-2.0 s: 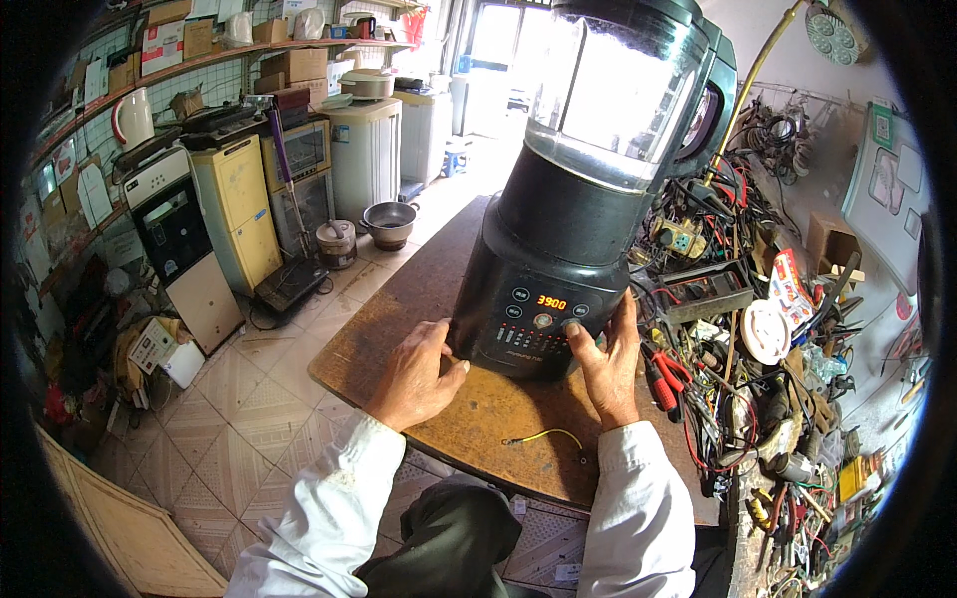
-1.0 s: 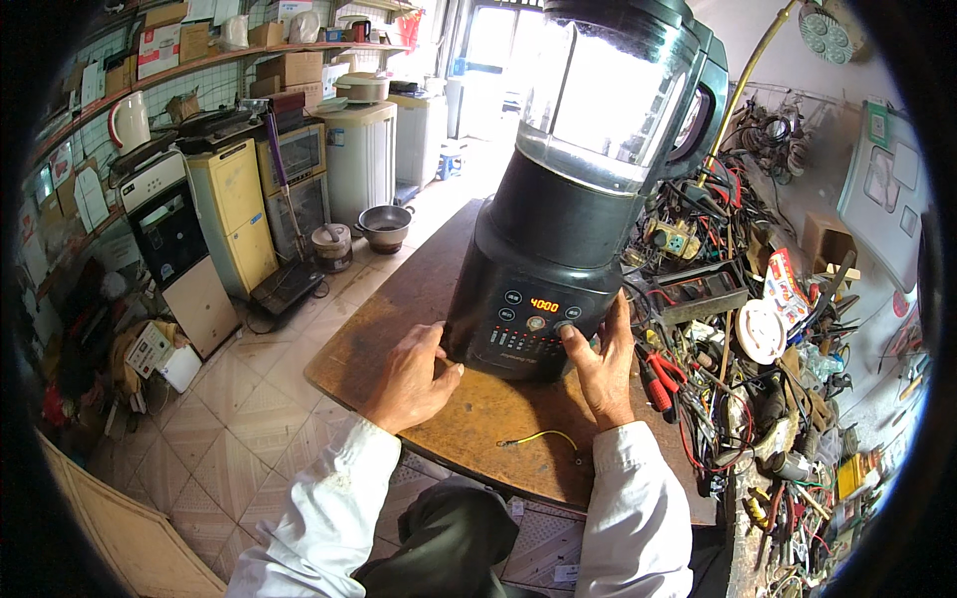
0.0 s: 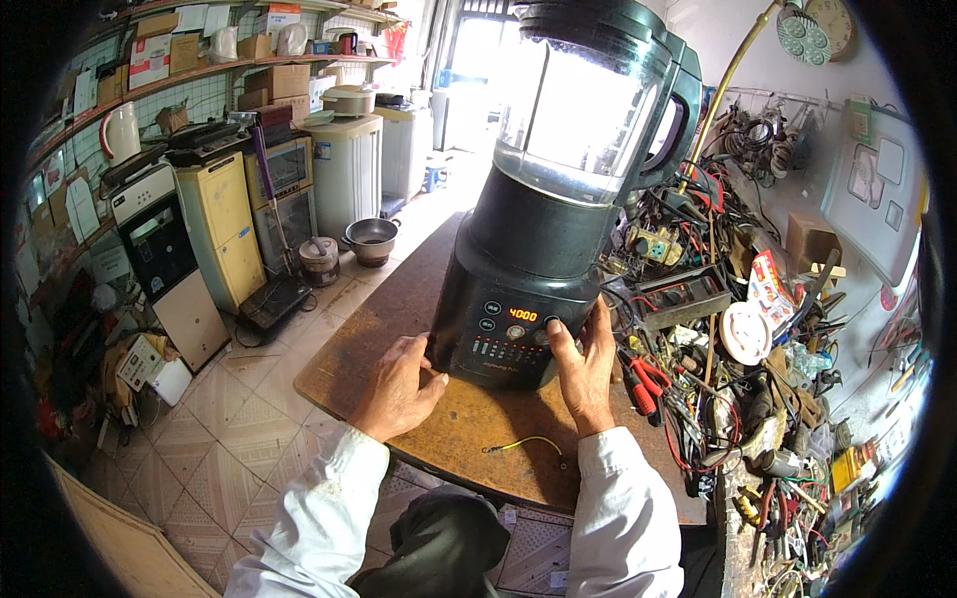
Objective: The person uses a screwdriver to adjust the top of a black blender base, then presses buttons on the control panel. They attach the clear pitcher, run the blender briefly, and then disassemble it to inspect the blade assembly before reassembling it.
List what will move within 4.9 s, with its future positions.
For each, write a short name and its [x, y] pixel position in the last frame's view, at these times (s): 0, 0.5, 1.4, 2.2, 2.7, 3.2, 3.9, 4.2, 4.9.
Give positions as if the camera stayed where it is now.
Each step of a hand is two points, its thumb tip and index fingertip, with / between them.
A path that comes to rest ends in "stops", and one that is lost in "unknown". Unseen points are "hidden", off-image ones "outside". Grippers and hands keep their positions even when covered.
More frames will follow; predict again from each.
right hand: [550, 324]/[583, 284] [515, 338]/[588, 286] [517, 333]/[590, 283] [589, 320]/[564, 317] [587, 322]/[565, 334] [583, 327]/[569, 348] stops

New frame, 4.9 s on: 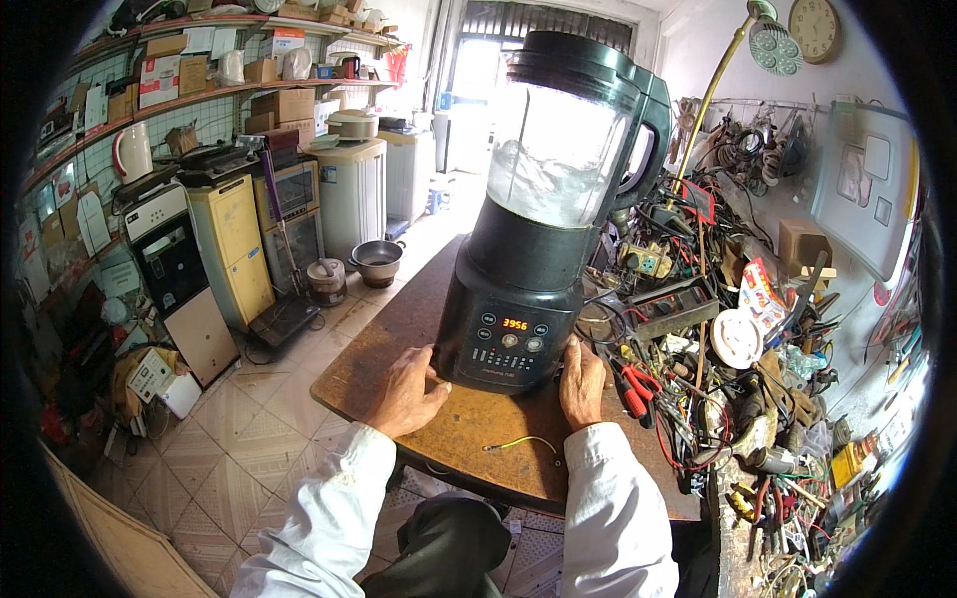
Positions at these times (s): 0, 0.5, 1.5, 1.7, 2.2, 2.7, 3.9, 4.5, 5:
right hand: [575, 336]/[563, 360] [573, 340]/[563, 357] [576, 337]/[564, 357] [575, 337]/[565, 358] [575, 337]/[564, 356] [583, 330]/[573, 343] [667, 112]/[642, 147] stops

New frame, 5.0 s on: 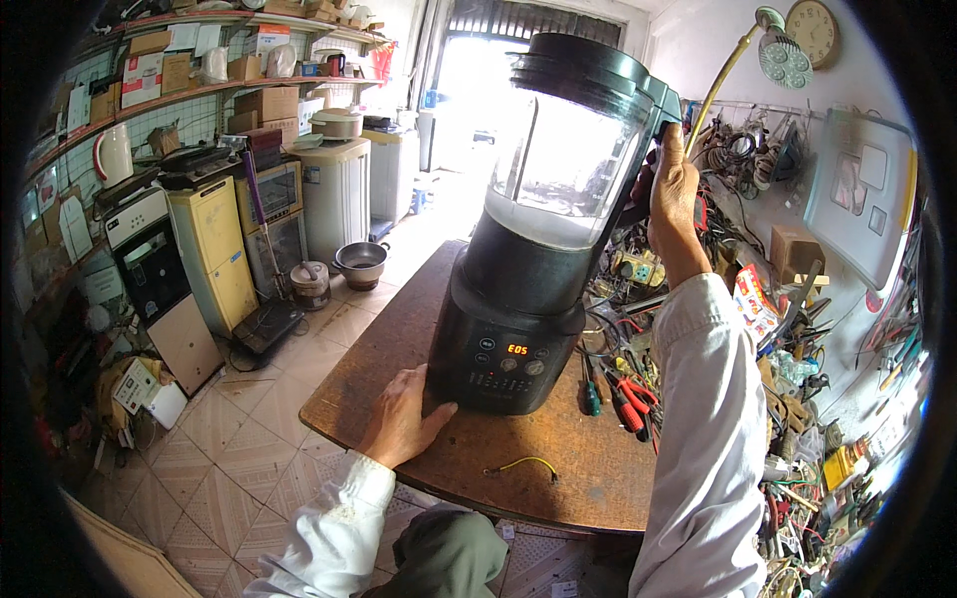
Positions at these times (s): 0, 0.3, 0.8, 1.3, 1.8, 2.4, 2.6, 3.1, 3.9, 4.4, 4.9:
clear blender pitcher with black handle: [555, 199] [555, 199] [555, 199] [555, 198] [555, 198] [547, 204] [540, 206] [548, 209] [575, 286] [563, 233] [568, 232]
left hand: [447, 405]/[424, 364] [447, 405]/[425, 364] [446, 406]/[424, 365] [446, 407]/[424, 365] [445, 408]/[428, 365] [447, 402]/[429, 363] [444, 404]/[426, 364] [449, 406]/[434, 365] [445, 468]/[432, 430] [556, 237]/[480, 158] [603, 205]/[507, 137]
right hand: [678, 124]/[648, 160] [677, 125]/[648, 159] [677, 126]/[648, 162] [678, 125]/[649, 162] [679, 127]/[651, 163] [671, 129]/[641, 162] [669, 130]/[641, 164] [674, 133]/[647, 170] [704, 250]/[671, 245] [693, 233]/[662, 235] [672, 259]/[658, 268]

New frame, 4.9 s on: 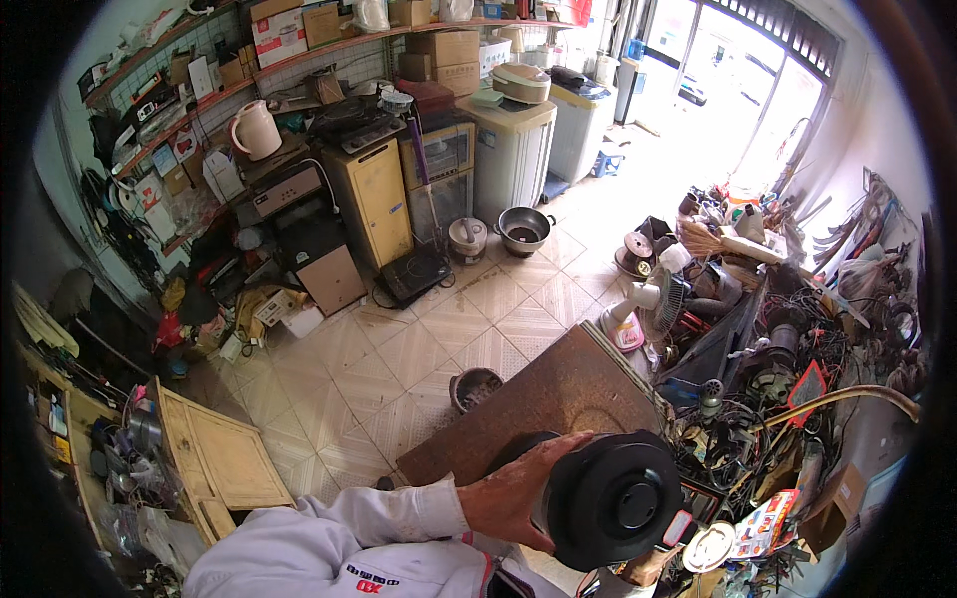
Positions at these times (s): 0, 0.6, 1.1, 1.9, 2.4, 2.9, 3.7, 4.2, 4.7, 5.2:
clear blender pitcher with black handle: [586, 496] [602, 506] [403, 473] [199, 413] [170, 382] [157, 383] [134, 377] stops
round black pitcher lid: [616, 498] [609, 530] [259, 473] [127, 395] [119, 362] [120, 377] [75, 355] [77, 346] [77, 342] [75, 338]
left hand: [559, 550]/[583, 429] [538, 591]/[568, 432] [317, 552]/[270, 393] [171, 450]/[154, 375] [165, 404]/[145, 369] [141, 423]/[126, 418] [117, 376]/[98, 356] [116, 356]/[94, 359] [117, 370]/[97, 355] [116, 367]/[97, 353]
right hand: [667, 523]/[677, 501] [628, 481]/[646, 458] [440, 429]/[469, 399] [246, 407]/[256, 372] [190, 356]/[214, 348] [154, 357]/[170, 352] [135, 367]/[145, 358] stops

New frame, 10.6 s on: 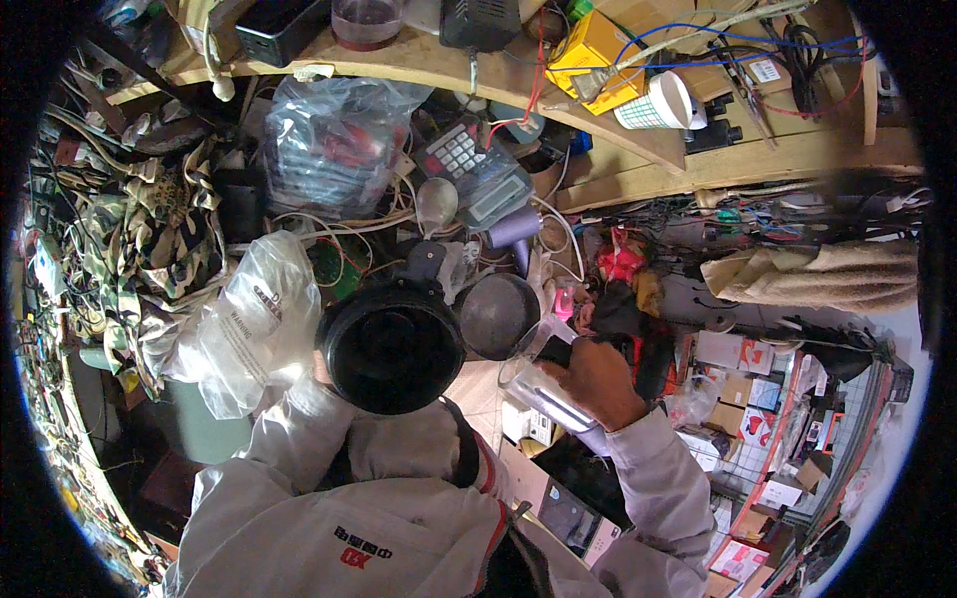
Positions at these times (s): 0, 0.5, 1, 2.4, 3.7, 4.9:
clear blender pitcher with black handle: [556, 392] [581, 350] [577, 355] [458, 593] [228, 580] outside
round black pitcher lid: hidden hidden [385, 333] [520, 553] outside outside
right hand: [538, 371]/[577, 370] [503, 372]/[531, 362] [477, 376]/[475, 373] [443, 597]/outside [223, 581]/[207, 571] outside

